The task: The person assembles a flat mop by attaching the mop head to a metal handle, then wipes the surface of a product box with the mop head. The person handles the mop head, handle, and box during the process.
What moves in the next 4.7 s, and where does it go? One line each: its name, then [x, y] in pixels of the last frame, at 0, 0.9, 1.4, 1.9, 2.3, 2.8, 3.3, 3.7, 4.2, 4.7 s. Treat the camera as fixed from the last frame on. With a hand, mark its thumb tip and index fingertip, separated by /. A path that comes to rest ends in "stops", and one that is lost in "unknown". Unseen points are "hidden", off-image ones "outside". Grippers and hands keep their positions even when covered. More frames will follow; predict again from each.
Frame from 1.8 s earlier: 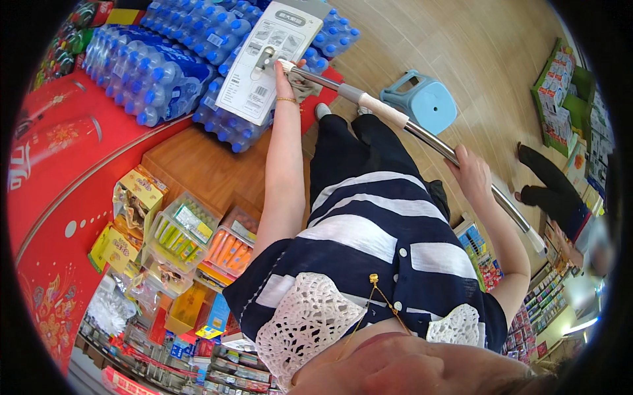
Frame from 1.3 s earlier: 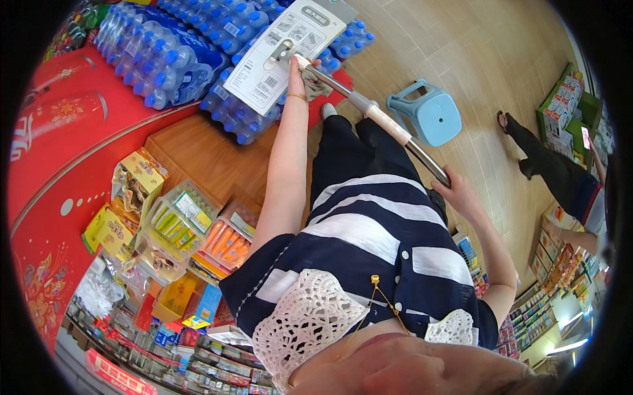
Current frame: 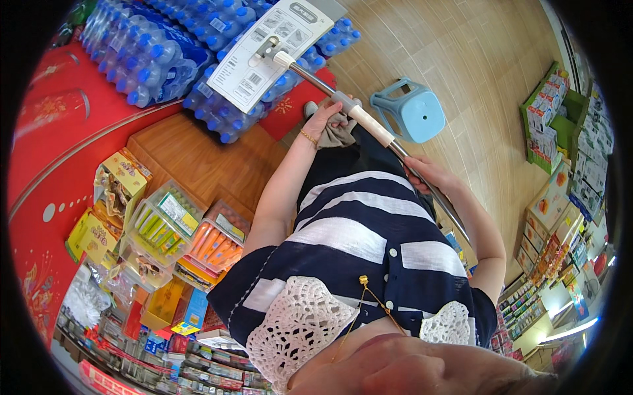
flat mop with metal handle and packaged head: [284, 60] [284, 60] [283, 60] [283, 59] [282, 59] [283, 57] [286, 58] [284, 61] [290, 70] [292, 72]
grey cleaning cloth: [335, 131] [343, 134] [341, 134] [344, 133] [342, 127] [235, 88] [240, 57] [238, 62] [242, 74] [246, 77]
left hand: [338, 100]/[350, 99] [347, 99]/[357, 100] [350, 97]/[358, 104] [347, 94]/[360, 104] [349, 97]/[360, 101] [279, 70]/[273, 61] [274, 63]/[279, 49] [273, 67]/[277, 54] [278, 78]/[280, 63] [285, 76]/[282, 66]
right hand: [404, 158]/[410, 173] [403, 160]/[410, 178] [402, 160]/[410, 180] [405, 156]/[413, 177] [407, 151]/[413, 175] [416, 153]/[424, 145] [433, 130]/[442, 147] [435, 134]/[446, 130] [409, 104]/[409, 97] [299, 78]/[305, 68]

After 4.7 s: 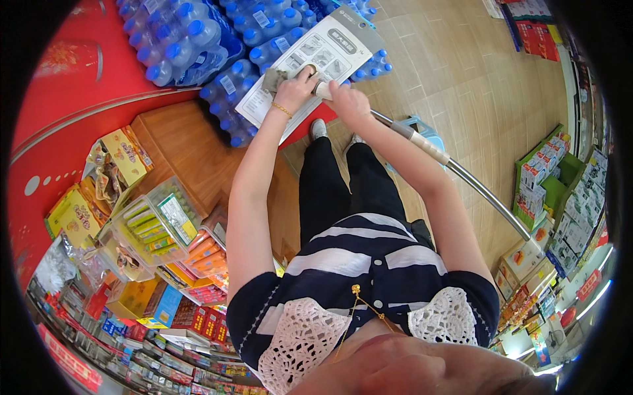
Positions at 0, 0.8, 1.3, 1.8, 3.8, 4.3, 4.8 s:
flat mop with metal handle and packaged head: [322, 90] [330, 86] [334, 85] [333, 82] [334, 91] stops
grey cleaning cloth: [274, 81] [281, 77] [278, 77] [282, 78] [271, 86] [263, 88] [259, 87]
left hand: [313, 91]/[315, 81] [319, 91]/[322, 76] [320, 88]/[323, 72] [321, 83]/[319, 74] [305, 83]/[302, 77] [285, 69]/[280, 69] [233, 87]/[245, 74]
right hand: [328, 98]/[337, 90] [331, 94]/[346, 98] [334, 96]/[349, 85] [336, 91]/[352, 90] [376, 107]/[383, 106] [357, 111]/[361, 93] [271, 97]/[265, 76]

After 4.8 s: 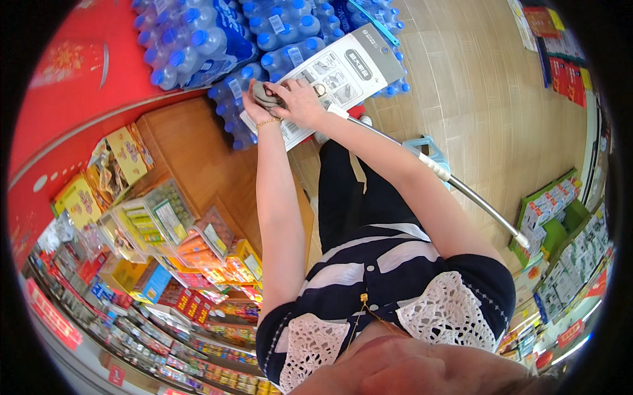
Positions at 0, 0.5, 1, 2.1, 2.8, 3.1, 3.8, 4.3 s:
flat mop with metal handle and packaged head: [337, 112] [335, 116] [338, 118] [333, 117] [335, 117] [337, 116] [293, 124] [291, 124]
grey cleaning cloth: [266, 96] [309, 69] [336, 35] [288, 73] [343, 55] [400, 78] [331, 57] [305, 45]
left hand: [241, 90]/[254, 79] [293, 101]/[265, 91] [294, 100]/[266, 88] [289, 99]/[261, 90] [290, 100]/[262, 88] [292, 97]/[265, 89] [247, 117]/[223, 115] [248, 118]/[224, 115]
right hand: [275, 109]/[272, 87] [317, 72]/[309, 70] [347, 50]/[346, 44] [302, 81]/[290, 73] [348, 66]/[347, 54] [400, 86]/[401, 80] [331, 65]/[335, 52] [316, 53]/[311, 43]

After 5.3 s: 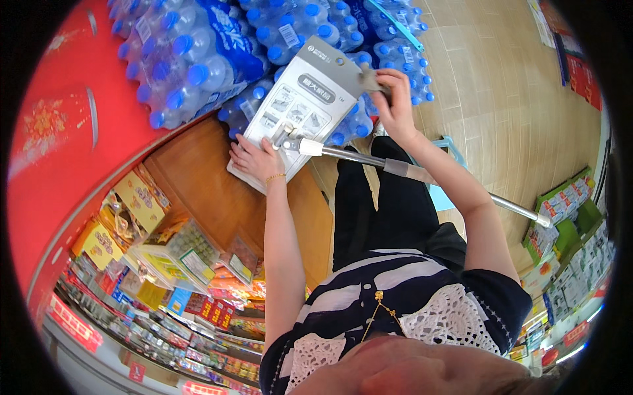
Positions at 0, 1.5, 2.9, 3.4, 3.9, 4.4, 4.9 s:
flat mop with metal handle and packaged head: [311, 147] [327, 130] [334, 125] [337, 123] [335, 120] [315, 127] [272, 163]
grey cleaning cloth: [369, 81] [297, 72] [248, 149] [278, 168] [324, 161] [442, 127] [295, 110]
left hand: [263, 137]/[237, 136] [275, 172]/[263, 173] [264, 169]/[276, 153] [265, 170]/[278, 156] [261, 167]/[277, 153] [262, 162]/[259, 164] [299, 213]/[240, 189]
right hand: [372, 95]/[372, 77] [308, 92]/[292, 72] [255, 150]/[238, 134] [293, 179]/[276, 163] [337, 171]/[324, 162] [448, 137]/[437, 125] [318, 123]/[275, 107]

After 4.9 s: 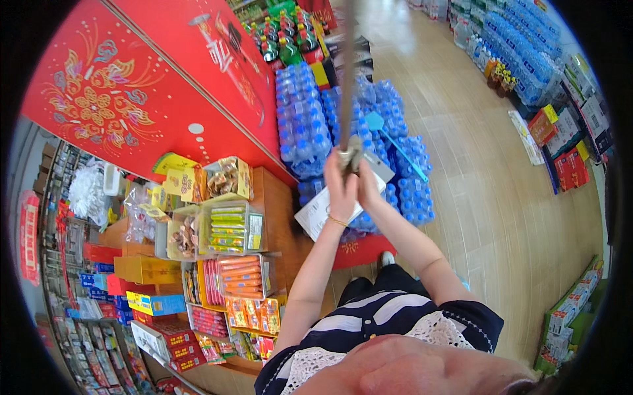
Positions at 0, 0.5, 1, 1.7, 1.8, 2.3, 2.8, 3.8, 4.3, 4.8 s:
flat mop with metal handle and packaged head: [343, 163] [331, 196] [326, 192] [327, 188] [328, 188] [328, 188] [329, 186] [333, 182] [339, 185] [341, 190]
grey cleaning cloth: [354, 154] [372, 171] [341, 215] [324, 225] [321, 230] [322, 226] [322, 227] [342, 208] stops
left hand: [350, 176]/[337, 152] [277, 153]/[276, 155] [245, 159]/[246, 164] [254, 161]/[251, 164] [259, 156]/[256, 158] [266, 153]/[259, 152] [271, 151]/[266, 150] [276, 159]/[274, 162] [276, 163]/[276, 170] [278, 172]/[278, 176]
right hand: [361, 158]/[346, 155] [365, 180]/[366, 176] [345, 227]/[340, 219] [335, 232]/[327, 225] [331, 236]/[323, 230] [336, 231]/[329, 221] [337, 229]/[329, 222] [350, 205]/[344, 200] [344, 208]/[344, 206] [348, 208]/[349, 206]

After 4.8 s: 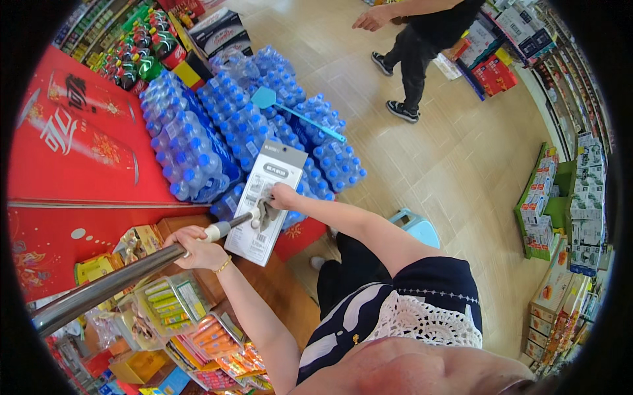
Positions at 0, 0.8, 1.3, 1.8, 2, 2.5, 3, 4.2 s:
flat mop with metal handle and packaged head: [254, 213] [246, 205] [250, 202] [254, 195] [254, 193] [256, 194] [254, 199] [243, 204]
grey cleaning cloth: [268, 210] [273, 200] [286, 171] [287, 158] [319, 168] [300, 193] [293, 168] [257, 236]
left hand: [175, 229]/[178, 233] [158, 225]/[159, 230] [158, 229]/[164, 235] [171, 207]/[172, 213] [175, 195]/[177, 202] [172, 196]/[176, 206] [167, 209]/[170, 216] [155, 228]/[156, 232]
right hand: [275, 203]/[274, 199] [278, 212]/[269, 195] [297, 179]/[296, 163] [293, 170]/[298, 166] [318, 167]/[317, 169] [291, 211]/[294, 209] [287, 176]/[291, 172] [264, 259]/[257, 246]

